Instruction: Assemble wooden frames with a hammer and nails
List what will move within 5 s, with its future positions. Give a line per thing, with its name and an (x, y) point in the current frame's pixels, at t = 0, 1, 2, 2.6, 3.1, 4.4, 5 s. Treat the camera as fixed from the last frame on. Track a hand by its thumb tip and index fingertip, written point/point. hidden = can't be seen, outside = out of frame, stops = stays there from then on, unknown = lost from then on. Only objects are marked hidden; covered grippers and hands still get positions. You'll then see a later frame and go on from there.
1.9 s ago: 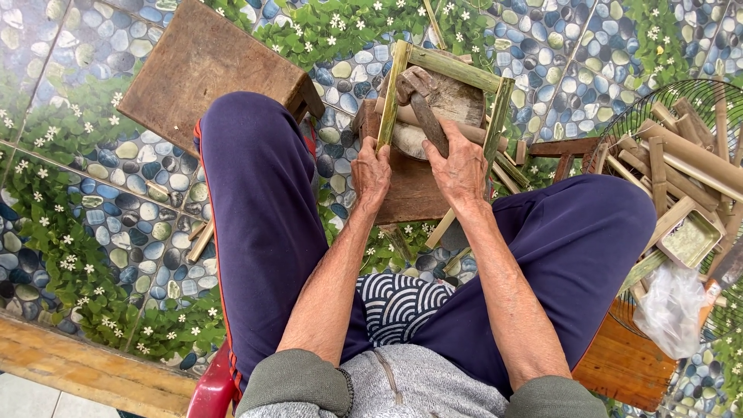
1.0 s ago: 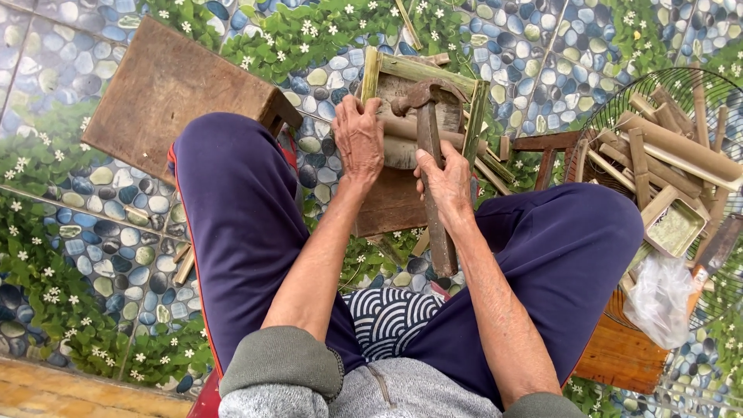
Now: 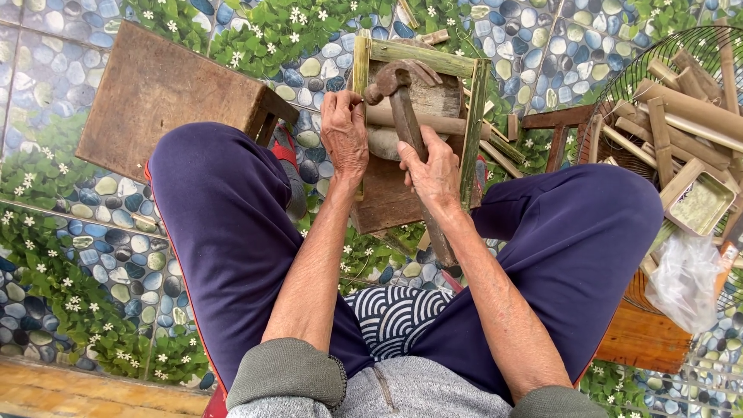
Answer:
claw hammer: (410, 131) (393, 132) (397, 124) (395, 125) (401, 127) (412, 127) (410, 148)
left hand: (361, 102)/(358, 105) (358, 106)/(355, 110) (362, 134)/(351, 133) (361, 142)/(363, 151) stops

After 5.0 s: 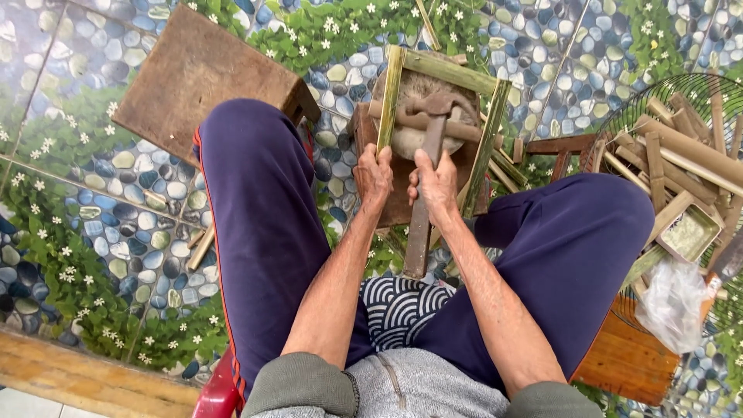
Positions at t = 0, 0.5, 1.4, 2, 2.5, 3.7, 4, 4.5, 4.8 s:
claw hammer: (430, 157) (424, 158) (421, 151) (435, 135) (423, 137) (420, 141) (441, 134) (452, 127) (448, 164)
right hand: (419, 153)/(425, 148) (412, 151)/(414, 146) (409, 159)/(427, 150) (424, 142)/(439, 136) (412, 147)/(427, 142) (404, 153)/(422, 144) (425, 143)/(447, 137) (435, 137)/(459, 131) (438, 162)/(442, 163)

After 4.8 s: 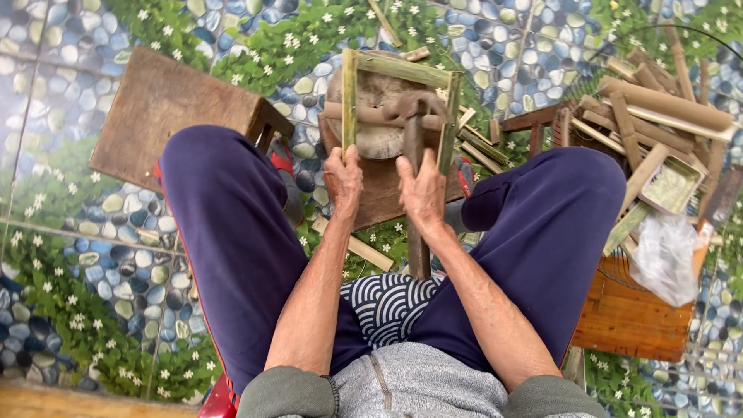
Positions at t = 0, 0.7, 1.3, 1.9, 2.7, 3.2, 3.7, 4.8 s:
claw hammer: (414, 157) (402, 188) (411, 198) (408, 179) stops
green bamboo frame: (399, 102) (419, 62) (422, 33) outside (509, 39) (521, 20) (470, 36) (431, 55)
wide brown split bamboo piece: (389, 116) (407, 75) (421, 17) (431, 4) (500, 59) (503, 79) (685, 102) (654, 91)
narrow pale bamboo strip: hidden (460, 200) (460, 200) (460, 200) (460, 200) (460, 200) (460, 200) (441, 190)
left hand: (349, 146)/(354, 160) (353, 103)/(359, 122) (341, 57)/(351, 77) (344, 49)/(360, 78) (407, 79)/(414, 109) (400, 66)/(409, 100) (378, 41)/(390, 72) (344, 45)/(363, 70)
right hand: (404, 157)/(410, 157) (391, 199)/(395, 193) (399, 208)/(401, 189) (468, 148)/(464, 136) (537, 54)/(537, 39) (541, 68)/(536, 62) (646, 102)/(647, 90) (464, 147)/(468, 149)

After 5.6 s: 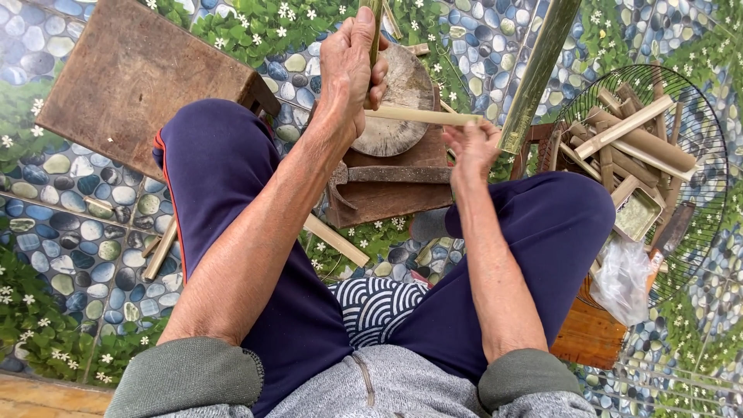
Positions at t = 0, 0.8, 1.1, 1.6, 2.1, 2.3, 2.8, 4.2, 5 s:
claw hammer: (389, 174) (389, 174) (389, 174) (389, 174) (389, 174) (389, 174) (389, 174) (403, 167) (393, 214)
green bamboo frame: (455, 29) (434, 27) (405, 69) (395, 73) (396, 72) (397, 71) (398, 74) (393, 74) (391, 76)
narrow pale bamboo strip: (420, 116) (402, 82) stops
left hand: (367, 11)/(380, 47) (355, 61)/(368, 88) (346, 95)/(351, 117) (336, 107)/(345, 125) (339, 106)/(347, 126) (339, 106)/(347, 126) (340, 107)/(347, 127) (331, 106)/(342, 123) (332, 111)/(340, 126)
right hand: (467, 121)/(480, 120) (524, 100)/(497, 105) (435, 134)/(450, 123) (436, 128)/(445, 112) (437, 127)/(445, 112) (438, 127)/(446, 111) (435, 128)/(446, 115) (397, 177)/(381, 150) (367, 223)/(365, 206)

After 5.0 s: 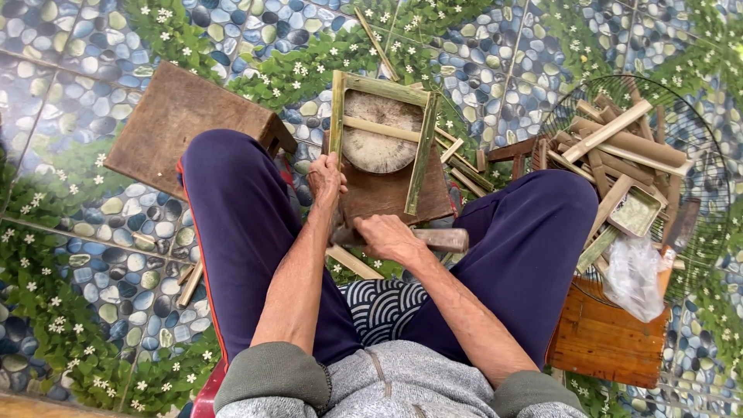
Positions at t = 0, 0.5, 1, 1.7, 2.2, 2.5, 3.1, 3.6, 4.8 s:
claw hammer: (389, 238) (589, 163) (586, 230) (582, 249) stops
left hand: (334, 155)/(342, 168) (332, 152)/(340, 161) (338, 154)/(345, 164) (339, 152)/(346, 164) (339, 151)/(347, 164) (338, 150)/(347, 162) (340, 151)/(348, 165) (338, 151)/(348, 165) (355, 142)/(339, 119)
right hand: (367, 248)/(365, 234) (566, 194)/(578, 161) (579, 206)/(590, 205) (424, 150)/(450, 126) (384, 135)/(382, 116) (380, 128)/(378, 120) (372, 121)/(378, 117) (376, 127)/(376, 118) (430, 151)/(446, 134)

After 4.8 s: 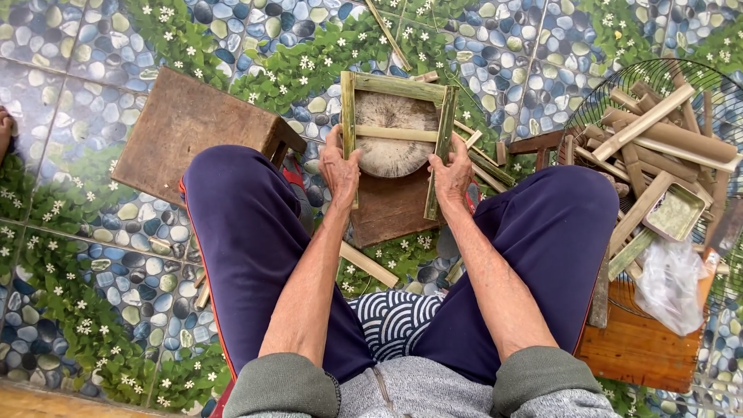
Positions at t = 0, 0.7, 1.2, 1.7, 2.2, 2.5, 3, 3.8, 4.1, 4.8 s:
right hand: (438, 154)/(454, 135) (444, 148)/(448, 136) (443, 149)/(446, 137) (443, 150)/(456, 131) (431, 147)/(433, 129) (429, 149)/(432, 133) (435, 148)/(450, 138) (439, 144)/(448, 129) stops

